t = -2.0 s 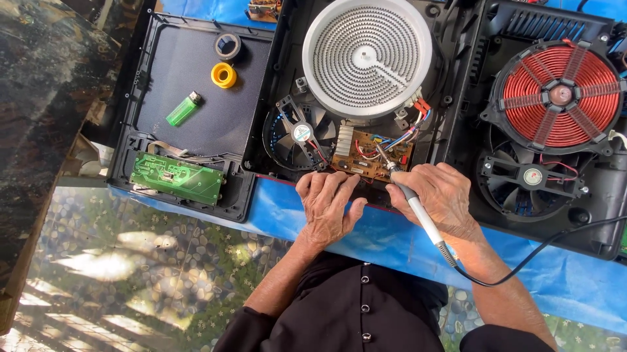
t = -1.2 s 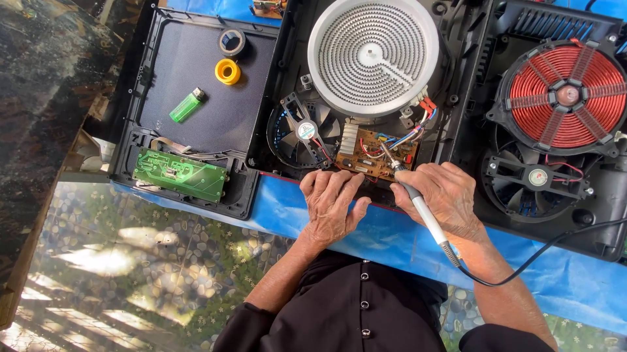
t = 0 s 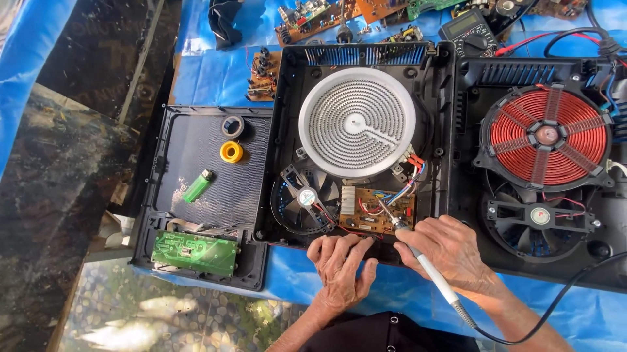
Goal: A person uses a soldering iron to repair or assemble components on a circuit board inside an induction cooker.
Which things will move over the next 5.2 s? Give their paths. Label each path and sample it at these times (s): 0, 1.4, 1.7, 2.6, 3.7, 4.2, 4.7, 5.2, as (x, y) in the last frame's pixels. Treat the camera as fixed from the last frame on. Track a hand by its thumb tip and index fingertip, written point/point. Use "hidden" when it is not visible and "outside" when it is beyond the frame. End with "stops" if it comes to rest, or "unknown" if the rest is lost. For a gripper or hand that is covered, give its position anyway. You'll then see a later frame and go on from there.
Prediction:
white and gray soldering iron: (426, 264) (431, 260) (433, 258) (446, 213) (421, 212) (471, 223) (456, 229) (446, 235)
left hand: (374, 256)/(372, 238) (419, 252)/(400, 218) (414, 251)/(398, 212) (405, 268)/(397, 240) (432, 272)/(421, 255) (422, 265)/(408, 249) (407, 234)/(396, 214) (409, 231)/(395, 213)
right hand: (396, 241)/(398, 233) (400, 242)/(409, 244) (410, 246)/(393, 239) (406, 217)/(406, 200) (390, 210)/(392, 202) (431, 211)/(432, 210) (423, 213)/(425, 219) (417, 220)/(422, 222)

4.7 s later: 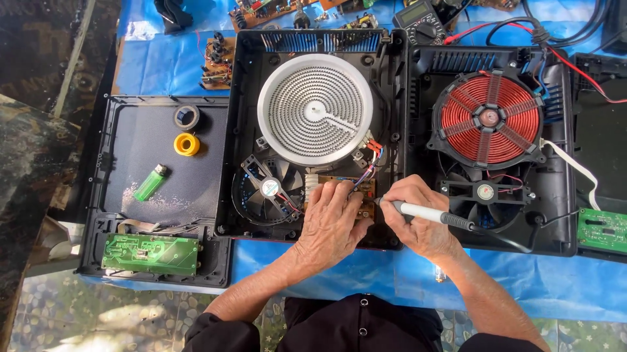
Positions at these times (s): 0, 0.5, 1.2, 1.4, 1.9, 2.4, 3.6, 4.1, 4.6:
white and gray soldering iron: (411, 209) (403, 216) (402, 203) (405, 201) (393, 216) (393, 206) (393, 212) stops
left hand: (369, 218)/(358, 200) (371, 215)/(357, 199) (370, 213)/(357, 195) (371, 213)/(356, 194) (368, 212)/(355, 196) (348, 209)/(340, 192) (349, 216)/(340, 195) (357, 229)/(341, 196) (355, 226)/(341, 196)
right hand: (381, 197)/(383, 202) (376, 204)/(381, 205) (374, 192)/(382, 193) (374, 191)/(382, 193) (365, 201)/(374, 206) (366, 195)/(374, 198) (364, 197)/(370, 205) stops

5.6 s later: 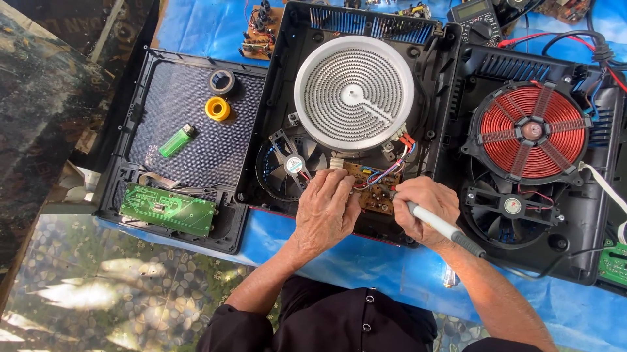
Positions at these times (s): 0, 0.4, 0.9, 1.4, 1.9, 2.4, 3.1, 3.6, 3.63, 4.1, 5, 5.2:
white and gray soldering iron: (425, 216) (421, 212) (420, 213) (428, 226) (427, 212) (422, 205) (421, 207) (422, 200) (420, 200) (420, 209) (420, 205) (418, 204)
left hand: (357, 192)/(354, 181) (357, 191)/(356, 181) (356, 190)/(355, 181) (346, 192)/(354, 181) stops

